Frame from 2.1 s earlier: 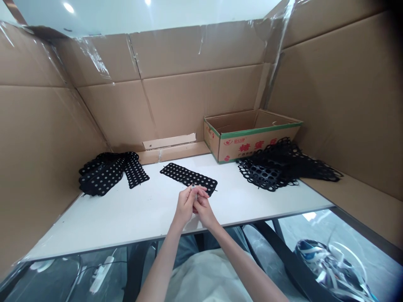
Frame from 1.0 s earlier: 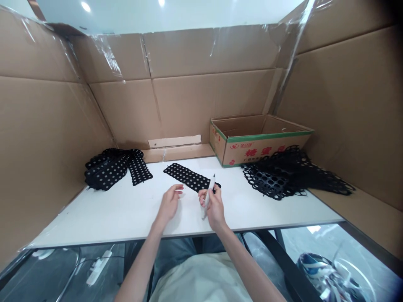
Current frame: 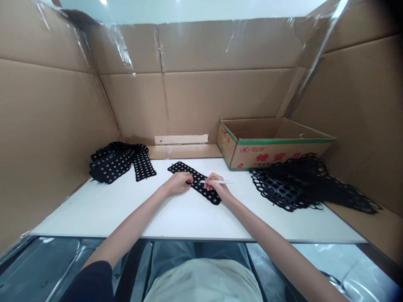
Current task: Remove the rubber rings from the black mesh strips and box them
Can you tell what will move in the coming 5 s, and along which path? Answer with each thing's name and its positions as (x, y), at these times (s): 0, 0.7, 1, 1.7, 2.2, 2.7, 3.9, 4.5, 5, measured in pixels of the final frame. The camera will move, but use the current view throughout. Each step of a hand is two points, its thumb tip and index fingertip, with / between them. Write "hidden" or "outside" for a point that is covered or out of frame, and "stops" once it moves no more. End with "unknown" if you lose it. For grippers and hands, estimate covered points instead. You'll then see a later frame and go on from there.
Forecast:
left hand: (189, 185)/(192, 184) (188, 182)/(191, 181) (187, 179)/(193, 180) (190, 178)/(178, 164) (187, 170)/(178, 159) (185, 171)/(183, 164) (185, 178)/(191, 174) (187, 179)/(190, 172) (193, 181)/(196, 180)
right hand: (206, 181)/(209, 182) (208, 179)/(210, 181) (211, 176)/(212, 179) (211, 175)/(213, 178) (211, 175)/(213, 177) (211, 175)/(213, 177) (211, 174)/(213, 178) (211, 176)/(212, 178) (206, 180)/(210, 181)

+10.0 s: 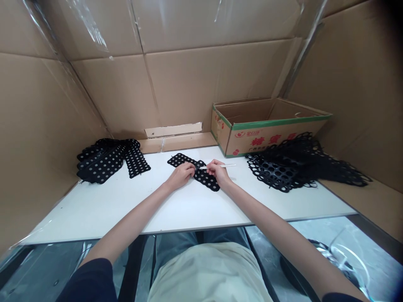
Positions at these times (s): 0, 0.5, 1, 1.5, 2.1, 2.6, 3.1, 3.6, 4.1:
white pen-shaped craft knife: (217, 166) (215, 168) (211, 171) (211, 170) (211, 172) (209, 173) (210, 171) (217, 171) (215, 172)
right hand: (207, 166)/(210, 168) (205, 169)/(208, 171) (200, 173)/(203, 173) (199, 170)/(204, 173) (199, 172)/(204, 174) (198, 174)/(202, 174) (200, 172)/(203, 172) (205, 173)/(211, 175) (205, 173)/(210, 176)

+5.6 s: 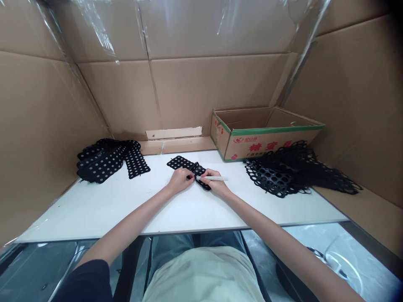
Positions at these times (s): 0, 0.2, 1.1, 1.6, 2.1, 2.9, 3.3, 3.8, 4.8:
white pen-shaped craft knife: (212, 178) (216, 176) (219, 178) (218, 179) (218, 179) (227, 182) stops
left hand: (193, 178)/(194, 179) (193, 179)/(194, 179) (198, 184)/(200, 185) (198, 182)/(200, 184) (197, 181)/(199, 183) (202, 185)/(200, 184) (204, 186)/(202, 187) (203, 185)/(203, 187) (203, 183)/(204, 184)
right hand: (201, 178)/(204, 179) (204, 176)/(208, 178) (209, 179)/(214, 183) (207, 179)/(212, 183) (206, 180)/(211, 180) (213, 182)/(220, 186) (213, 182)/(219, 186) (214, 181)/(220, 186) (211, 182)/(216, 184)

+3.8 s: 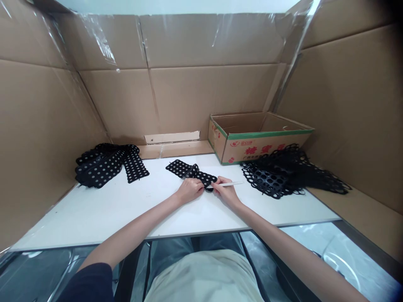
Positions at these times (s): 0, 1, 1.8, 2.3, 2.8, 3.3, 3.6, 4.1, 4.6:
black perforated mesh strip: (193, 172) (193, 172) (192, 171) (194, 171) (193, 171) (193, 171) (193, 171) (193, 170) (195, 183)
white pen-shaped craft knife: (224, 185) (223, 185) (232, 186) (233, 186) (233, 186) (231, 188) (231, 188) (233, 188) (228, 175)
left hand: (202, 188)/(201, 190) (202, 186)/(203, 187) (206, 189)/(207, 187) (206, 189)/(208, 188) (208, 189)/(210, 190) (208, 188)/(210, 190) (209, 187)/(211, 188) (208, 187)/(210, 187) (212, 203)/(213, 199)
right hand: (212, 184)/(218, 188) (210, 184)/(214, 187) (218, 185)/(224, 189) (218, 186)/(224, 189) (219, 185)/(225, 189) (217, 187)/(222, 190) (218, 188)/(221, 189) (218, 186)/(223, 188) (220, 172)/(221, 173)

